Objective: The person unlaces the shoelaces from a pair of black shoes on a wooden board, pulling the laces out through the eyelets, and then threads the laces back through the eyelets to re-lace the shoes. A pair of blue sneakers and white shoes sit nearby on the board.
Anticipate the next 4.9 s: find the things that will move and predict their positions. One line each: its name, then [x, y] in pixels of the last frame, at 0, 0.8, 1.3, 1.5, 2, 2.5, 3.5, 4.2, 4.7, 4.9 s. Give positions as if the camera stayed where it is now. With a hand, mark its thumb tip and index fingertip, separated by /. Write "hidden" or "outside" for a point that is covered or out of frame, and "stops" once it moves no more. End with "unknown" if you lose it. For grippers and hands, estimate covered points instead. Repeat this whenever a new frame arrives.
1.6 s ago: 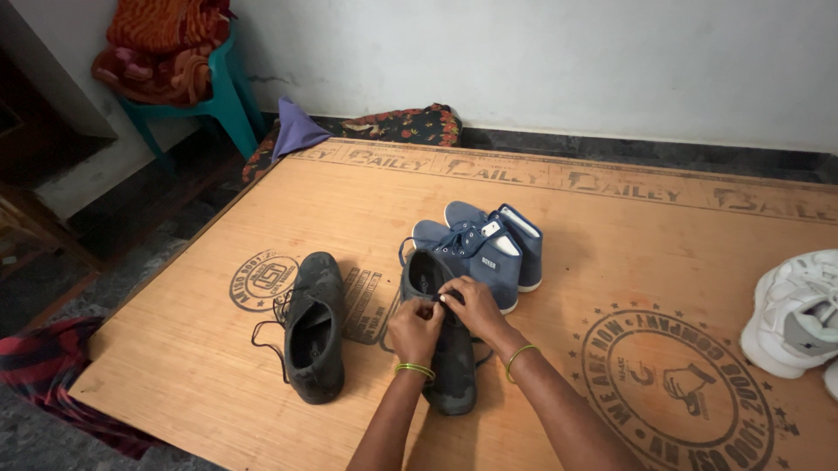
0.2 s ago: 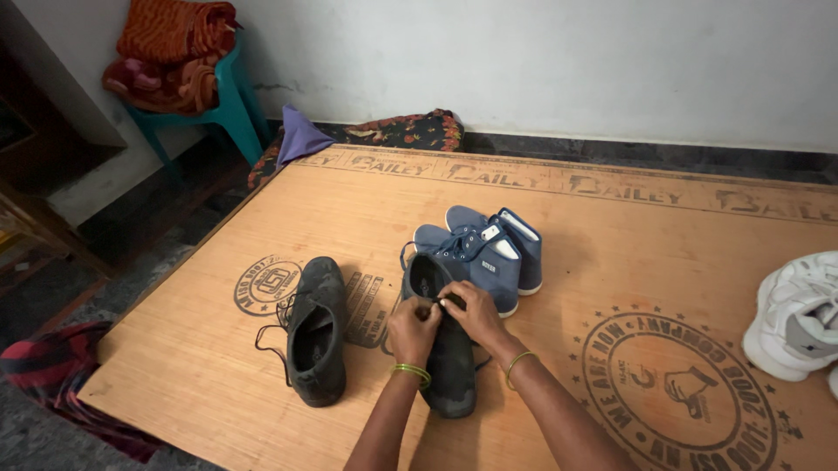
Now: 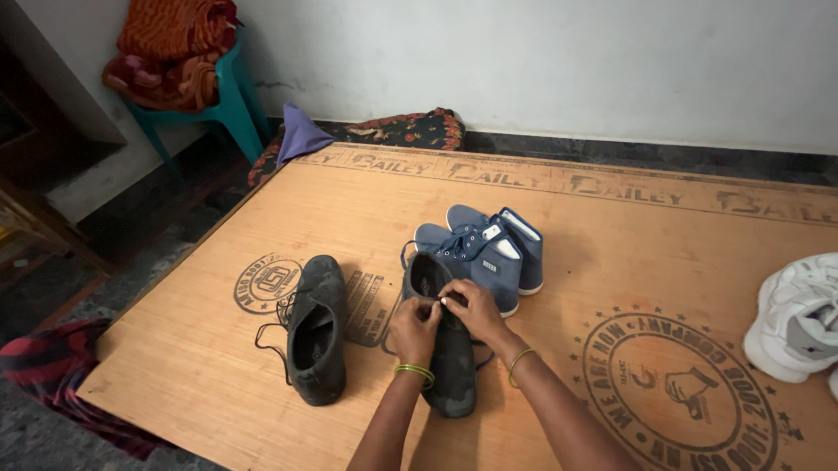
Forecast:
black shoe: [444, 340] [431, 341] [424, 340] [417, 339] [422, 342] [423, 342] [428, 344] [433, 340] [402, 327] [412, 334]
left hand: [438, 304]/[430, 305] [436, 304]/[434, 292] [428, 300]/[430, 295] [423, 295]/[428, 293] [428, 299]/[427, 298] [426, 297]/[427, 302] [425, 294]/[425, 299] [421, 295]/[405, 303] [420, 315]/[401, 270] [417, 311]/[417, 272]
right hand: [445, 301]/[445, 294] [443, 297]/[439, 291] [443, 280]/[442, 274] [452, 284]/[456, 279] [444, 305]/[447, 300] [450, 303]/[452, 298] [450, 302]/[457, 301] [459, 293]/[460, 283] [457, 284]/[453, 260] [484, 277]/[455, 245]

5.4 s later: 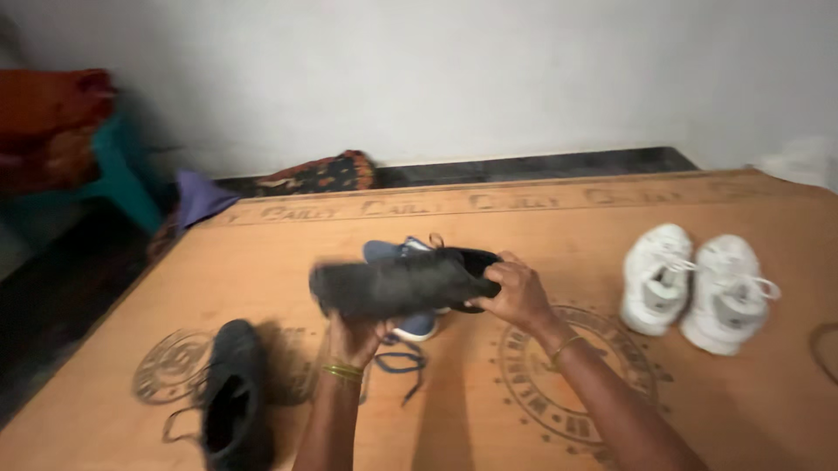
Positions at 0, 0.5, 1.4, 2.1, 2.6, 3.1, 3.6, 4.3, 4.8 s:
black shoe: [406, 284] [443, 258] [441, 261] [608, 282] stops
black shoe: [237, 396] [237, 396] [237, 396] [237, 396] [287, 351] [320, 349] [324, 355] [346, 358] [346, 358]
black shoelace: [183, 416] [183, 416] [183, 416] [183, 416] [183, 416] [133, 367] [160, 375] [226, 293] [320, 298]
left hand: [326, 294]/[377, 270] [442, 288]/[453, 283] [423, 312]/[434, 315] [351, 289]/[357, 278] [289, 339]/[288, 336] [272, 359]/[263, 342] [260, 362]/[265, 364] [289, 286]/[286, 271] [319, 289]/[320, 276]
right hand: [471, 304]/[494, 286] [449, 283]/[464, 276] [445, 296]/[445, 291] [371, 307]/[372, 287] [318, 351]/[331, 313] [364, 339]/[361, 313] [339, 325]/[336, 317] [392, 287]/[384, 296] [434, 286]/[441, 281]

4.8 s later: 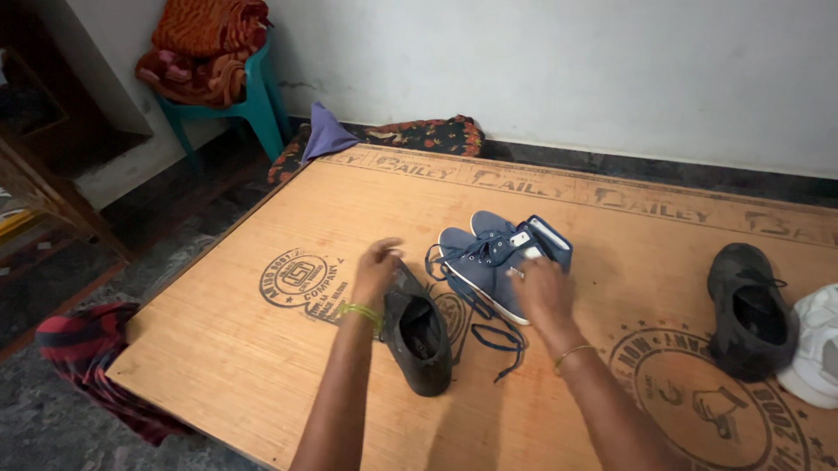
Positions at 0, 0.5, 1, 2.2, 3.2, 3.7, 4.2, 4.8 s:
black shoe: [415, 330] [415, 330] [415, 330] [431, 312] [420, 305] stops
black shoelace: [452, 270] [463, 276] [465, 274] [479, 327] [480, 338] [444, 319] [437, 315] [431, 309]
left hand: [397, 254]/[399, 242] [439, 268]/[444, 255] [418, 268]/[427, 258] [404, 289]/[389, 293] [432, 301]/[429, 301] [433, 316]/[435, 310] stops
right hand: [513, 274]/[521, 269] [480, 276]/[479, 269] [499, 273]/[503, 258] [471, 290]/[463, 286] [470, 305]/[469, 304] [450, 314]/[450, 307] [449, 311]/[448, 303] [445, 307]/[445, 302]

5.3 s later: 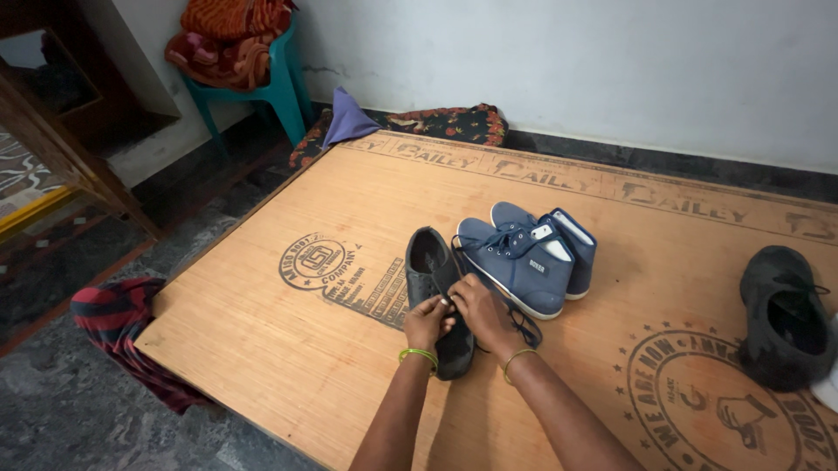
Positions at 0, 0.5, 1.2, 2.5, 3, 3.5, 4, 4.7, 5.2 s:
black shoelace: [449, 301] [403, 277] [474, 314] [414, 305] [415, 303] [360, 276] [440, 298] [434, 278] [440, 269]
left hand: [444, 301]/[446, 297] [369, 262]/[373, 259] [428, 280]/[423, 265] [405, 305]/[408, 300] [404, 304]/[412, 303] [259, 253]/[268, 251] [406, 309]/[406, 290] [416, 260]/[406, 254] [424, 269]/[427, 261]
right hand: [455, 297]/[454, 294] [449, 306]/[442, 281] [499, 261]/[493, 263] [415, 303]/[417, 296] [415, 300]/[416, 294] [473, 278]/[467, 270] [472, 301]/[472, 291] [466, 253]/[453, 242] [461, 256]/[454, 255]

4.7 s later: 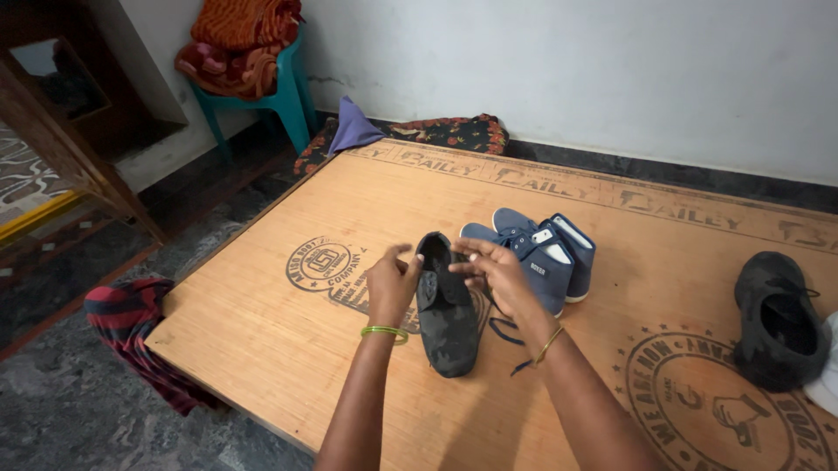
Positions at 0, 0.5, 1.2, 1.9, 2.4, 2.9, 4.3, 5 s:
black shoelace: [439, 277] [444, 270] [435, 276] [445, 260] [449, 256] [437, 254] [454, 249] [449, 288]
left hand: [422, 260]/[412, 254] [430, 269]/[432, 261] [408, 245]/[420, 243] [444, 260]/[449, 266] [445, 257]/[446, 250] [434, 224]/[439, 220] [455, 242]/[457, 240] [324, 244]/[308, 234]
right hand: [471, 254]/[457, 243] [465, 257]/[458, 256] [453, 277]/[449, 274] [456, 256]/[444, 258] [455, 254]/[460, 247] [442, 277]/[436, 276] [458, 253]/[452, 249] [530, 246]/[529, 246]

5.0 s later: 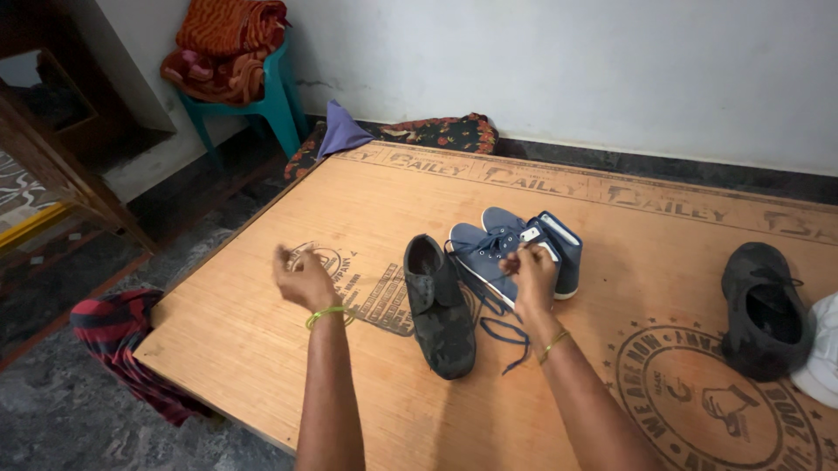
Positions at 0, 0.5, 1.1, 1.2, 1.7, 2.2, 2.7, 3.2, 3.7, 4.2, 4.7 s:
black shoelace: [439, 290] [466, 284] [432, 302] [427, 303] [415, 298] [415, 301] [394, 283] [410, 291] [395, 294] [404, 310] [413, 311]
left hand: [312, 250]/[296, 240] [439, 307]/[424, 291] [418, 298]/[411, 293] [412, 299]/[410, 296] [405, 306]/[408, 302] [409, 306]/[411, 301] [364, 286]/[366, 274] [412, 293]/[416, 275] [386, 283]/[386, 279] [411, 310]/[409, 304] [416, 305]/[410, 317]
right hand: [519, 246]/[518, 246] [495, 257]/[493, 252] [440, 297]/[440, 292] [434, 298]/[433, 295] [419, 295]/[423, 284] [415, 296]/[422, 282] [439, 298]/[419, 284] [450, 312]/[434, 277] [446, 313]/[442, 285] [448, 309]/[444, 288] [428, 318]/[422, 296]

